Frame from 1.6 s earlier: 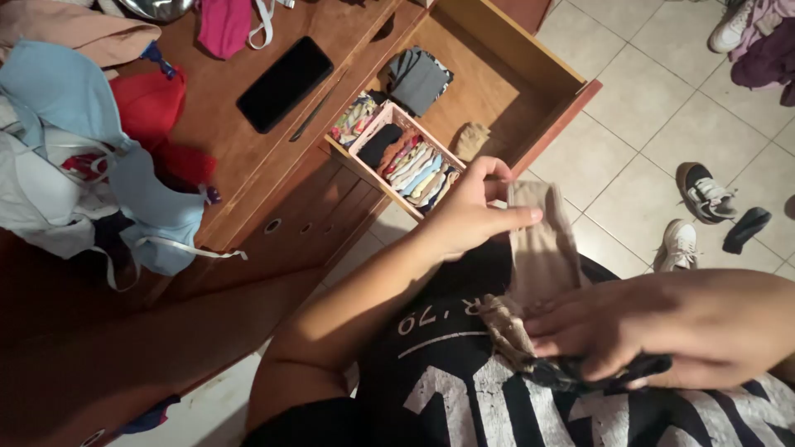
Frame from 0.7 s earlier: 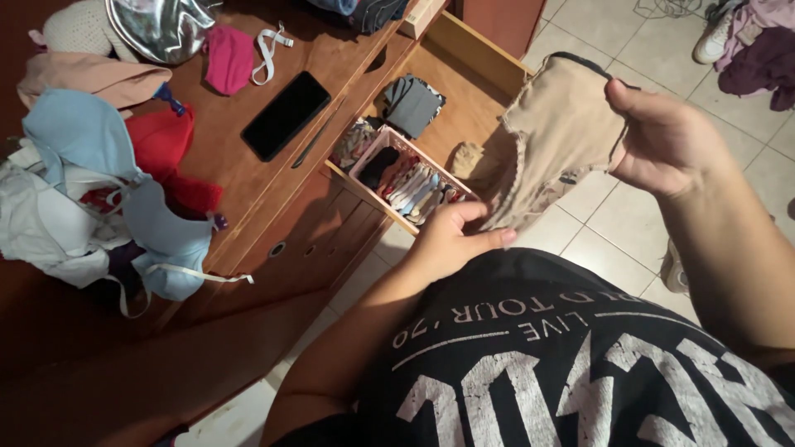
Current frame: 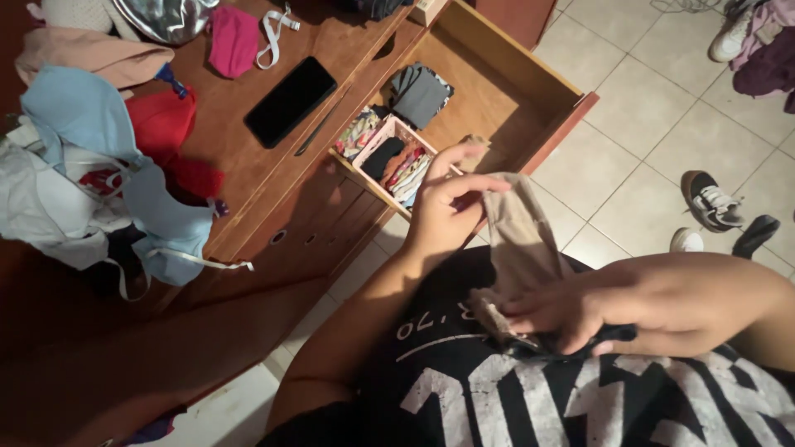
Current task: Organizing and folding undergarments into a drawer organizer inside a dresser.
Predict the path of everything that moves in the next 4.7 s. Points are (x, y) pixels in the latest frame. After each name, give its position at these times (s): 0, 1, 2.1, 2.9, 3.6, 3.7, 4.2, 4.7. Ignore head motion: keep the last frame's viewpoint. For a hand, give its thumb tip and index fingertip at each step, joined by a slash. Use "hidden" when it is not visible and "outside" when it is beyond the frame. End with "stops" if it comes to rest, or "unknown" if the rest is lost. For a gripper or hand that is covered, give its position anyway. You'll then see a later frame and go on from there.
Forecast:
beige underwear with dark trim: (524, 261) (518, 301) (459, 204) (474, 106) (406, 104) (395, 111) (401, 131) (396, 133)
left hand: (487, 203)/(503, 190) (525, 291)/(515, 280) (473, 223)/(471, 179) (436, 150)/(418, 144) (444, 136)/(438, 136) (447, 142)/(429, 137) (438, 144)/(429, 143) (445, 147)/(423, 137)
right hand: (596, 354)/(584, 355) (597, 351)/(579, 350) (460, 214)/(443, 181) (472, 118)/(470, 105) (414, 105)/(389, 101) (405, 106)/(378, 111) (420, 134)/(408, 128) (421, 125)/(404, 126)

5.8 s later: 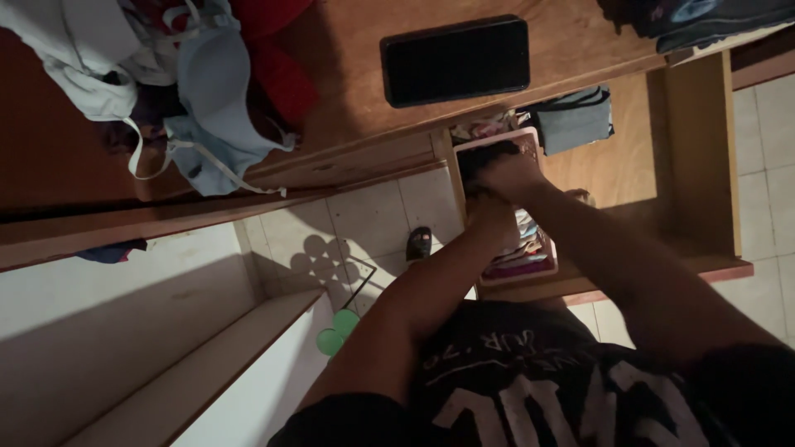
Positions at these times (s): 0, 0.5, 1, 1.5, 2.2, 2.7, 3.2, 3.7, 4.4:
hot pink underwear: (473, 36) (473, 36) (473, 36) (473, 36) (473, 36) (473, 36) (595, 51) (649, 307) (694, 331)
left hand: (495, 247)/(492, 219) (528, 220)/(518, 201) (513, 203)/(508, 196) (510, 167)/(509, 175) (526, 169)/(524, 169) outside outside (673, 308)/(760, 246) (625, 273)/(617, 265)
right hand: (490, 180)/(494, 182) (500, 179)/(498, 177) (521, 183)/(511, 179) (577, 203)/(569, 195) (520, 234)/(512, 209) (543, 274)/(539, 254) (641, 257)/(630, 235) (670, 313)/(673, 290) (791, 412)/outside

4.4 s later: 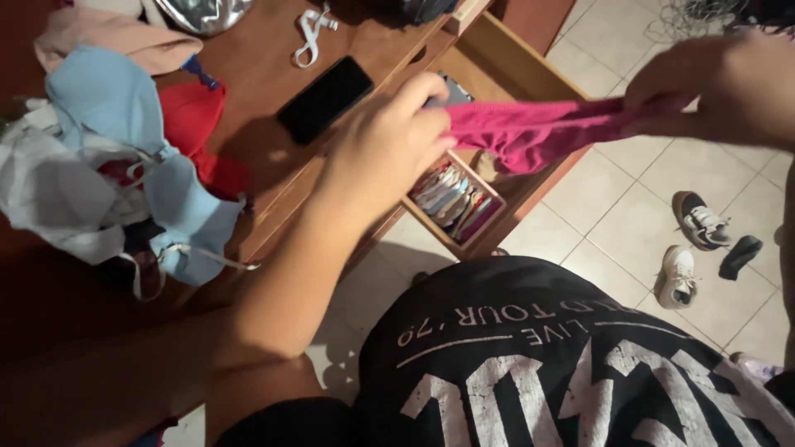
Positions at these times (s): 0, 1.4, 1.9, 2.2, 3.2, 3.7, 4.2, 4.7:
hot pink underwear: (528, 130) (490, 102) (496, 116) (490, 160) (508, 250) (441, 168) (538, 166) (601, 165)
left hand: (445, 131)/(435, 131) (417, 14)/(422, 3) (391, 107)/(394, 99) (354, 166)/(354, 166) (428, 299)/(445, 286) (505, 205)/(500, 174) (486, 186)/(481, 176) (573, 191)/(568, 180)
right hand: (648, 126)/(640, 106) (566, 121)/(554, 99) (629, 75)/(615, 85) (647, 137)/(623, 101) (651, 273)/(593, 251) (487, 167)/(496, 177) (632, 99)/(596, 108) (637, 118)/(608, 116)

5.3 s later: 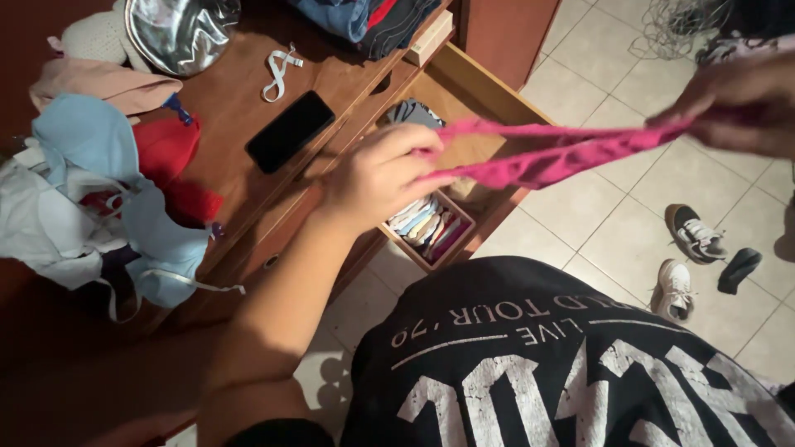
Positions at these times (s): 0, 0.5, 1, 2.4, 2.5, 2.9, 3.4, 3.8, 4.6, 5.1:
hot pink underwear: (553, 156) (503, 276) (528, 241) (526, 245) (523, 314) (499, 315) (509, 342) (507, 296) (470, 248) (526, 171)
left hand: (450, 175)/(437, 170) (414, 348)/(452, 308) (479, 231)/(494, 238) (503, 272)/(489, 248) (491, 341)/(492, 319) (495, 265)/(485, 263) (492, 316)/(505, 304) (484, 290)/(489, 267) (470, 246)/(469, 243) (434, 208)/(434, 209)
right hand: (690, 134)/(666, 131) (655, 300)/(618, 304) (633, 232)/(609, 222) (557, 260)/(545, 216) (580, 318)/(556, 309) (600, 354)/(581, 360) (600, 348)/(581, 352) (553, 292)/(541, 284) (472, 248)/(458, 231) (532, 178)/(525, 170)

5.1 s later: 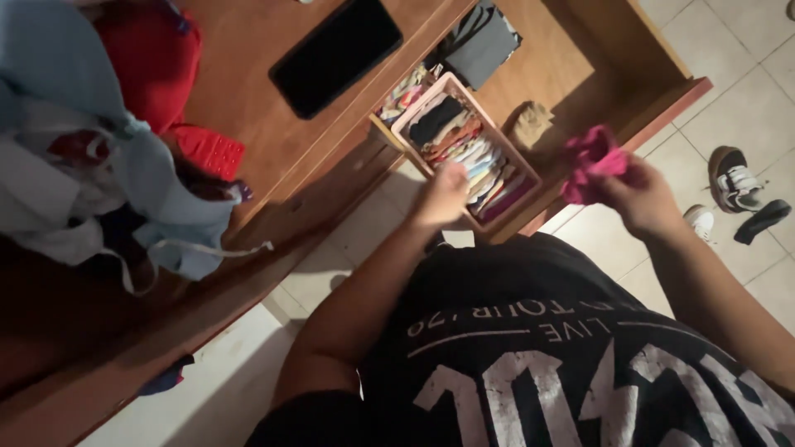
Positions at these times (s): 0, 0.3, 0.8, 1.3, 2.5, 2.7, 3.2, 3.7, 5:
hot pink underwear: (593, 164) (604, 156) (582, 159) (574, 147) (534, 90) (520, 68) (418, 105) (419, 107) (454, 104)
folded black underwear: (435, 120) (435, 120) (435, 120) (465, 107) (466, 142) (467, 117) (480, 128) (469, 113) (533, 96)
left hand: (471, 176)/(469, 176) (435, 122)/(436, 122) (447, 126)/(440, 119) (447, 129)/(441, 114) (495, 151)/(474, 127) (480, 125)/(468, 111) (481, 156)/(481, 136) (470, 145)/(469, 132) (455, 120)/(439, 110)
right hand: (598, 175)/(591, 162) (613, 164)/(604, 154) (598, 168)/(587, 156) (588, 158)/(575, 141) (536, 91)/(536, 87) (526, 81)/(521, 58) (444, 102)/(426, 97) (462, 107)/(429, 105) (542, 114)/(536, 88)

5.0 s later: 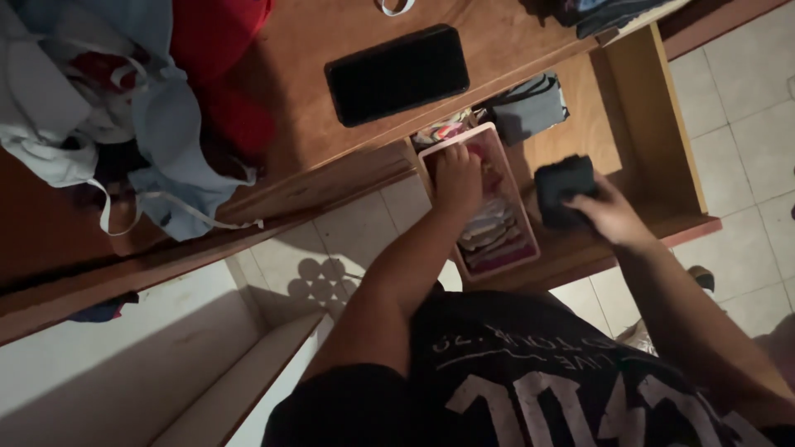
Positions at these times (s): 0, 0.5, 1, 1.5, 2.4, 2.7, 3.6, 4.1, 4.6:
folded black underwear: (565, 191) (442, 161) (440, 168) (454, 162) (479, 151) stops
left hand: (481, 178)/(470, 162) (478, 193)/(471, 187) (481, 190)/(477, 192) (445, 169)/(444, 174) (437, 279)/(435, 269) (421, 286)/(422, 274) (500, 207)/(487, 157) (496, 239)/(482, 222) (343, 167)/(342, 161)
right hand: (565, 209)/(568, 182) (457, 163)/(431, 139) (441, 149)/(420, 144) (445, 139)/(427, 134) (470, 218)/(457, 180) (492, 223)/(490, 183) (688, 268)/(671, 245) (643, 268)/(623, 265) (543, 250)/(535, 248)

